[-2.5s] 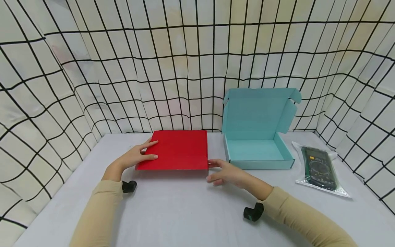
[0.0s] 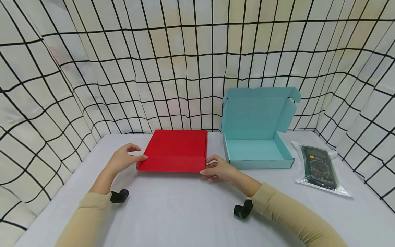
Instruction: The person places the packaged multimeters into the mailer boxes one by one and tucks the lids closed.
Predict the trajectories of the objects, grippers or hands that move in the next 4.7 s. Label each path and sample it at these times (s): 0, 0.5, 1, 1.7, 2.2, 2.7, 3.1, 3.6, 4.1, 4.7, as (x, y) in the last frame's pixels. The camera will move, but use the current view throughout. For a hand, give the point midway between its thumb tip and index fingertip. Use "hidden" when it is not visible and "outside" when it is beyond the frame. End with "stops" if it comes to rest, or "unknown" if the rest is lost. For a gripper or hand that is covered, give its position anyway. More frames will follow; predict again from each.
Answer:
left hand: (138, 153) (138, 160) (136, 166) (136, 164) (135, 164) (134, 162) (135, 162) (135, 163) (135, 162) (141, 155)

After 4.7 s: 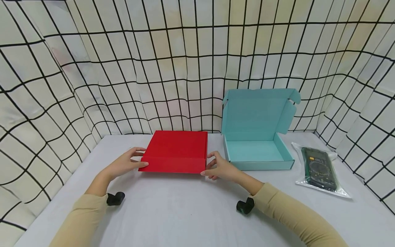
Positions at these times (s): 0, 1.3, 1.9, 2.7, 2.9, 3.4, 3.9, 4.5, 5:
left hand: (141, 156) (149, 156) (149, 155) (152, 156) stops
right hand: (197, 165) (191, 160) (192, 158) (191, 157) stops

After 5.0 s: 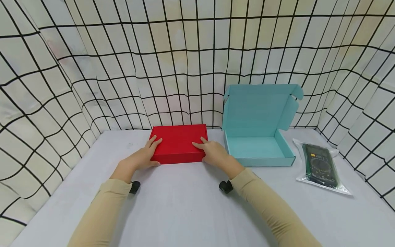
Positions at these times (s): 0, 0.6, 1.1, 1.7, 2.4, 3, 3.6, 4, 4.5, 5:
left hand: (154, 151) (155, 151) (154, 150) (154, 150) (158, 145) (153, 137) (170, 126) (187, 125) (205, 129) (215, 135)
right hand: (190, 151) (190, 151) (189, 151) (188, 151) (194, 150) (219, 142) (254, 122) (282, 116) (300, 127) (307, 143)

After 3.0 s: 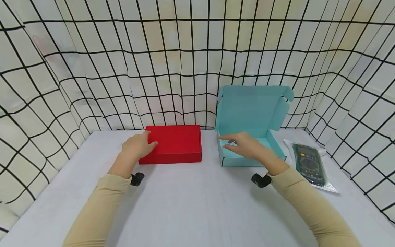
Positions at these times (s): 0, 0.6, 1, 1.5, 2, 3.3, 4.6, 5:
multimeter in clear plastic bag: (309, 164) (309, 164) (309, 164) (309, 164) (309, 164) (305, 166) (315, 158) (315, 154)
left hand: (146, 138) (163, 126) (181, 125) (198, 130) (209, 135) (215, 142) stops
right hand: (213, 143) (247, 123) (274, 117) (291, 128) (297, 143) (292, 149) (300, 136) (300, 134)

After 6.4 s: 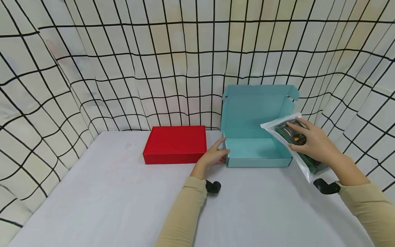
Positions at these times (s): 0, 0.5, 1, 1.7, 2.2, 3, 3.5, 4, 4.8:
multimeter in clear plastic bag: (299, 147) (295, 148) (281, 143) (267, 142) (258, 142) (251, 144) (251, 146) stops
right hand: (279, 135) (276, 138) (263, 141) (252, 142) (242, 141) (234, 148) (235, 149) (235, 150) (231, 150)

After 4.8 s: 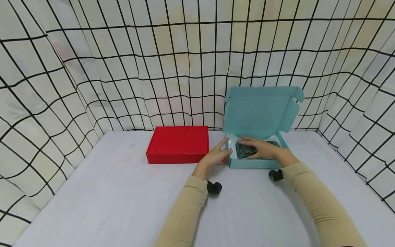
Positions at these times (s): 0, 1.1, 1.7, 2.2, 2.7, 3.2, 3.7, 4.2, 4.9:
left hand: (223, 144) (223, 145) (214, 134) (211, 125) (214, 122) (217, 123) (219, 127) stops
right hand: (233, 150) (250, 144) (268, 130) (291, 117) (287, 114) (287, 115) (285, 120) (281, 123) (286, 124)

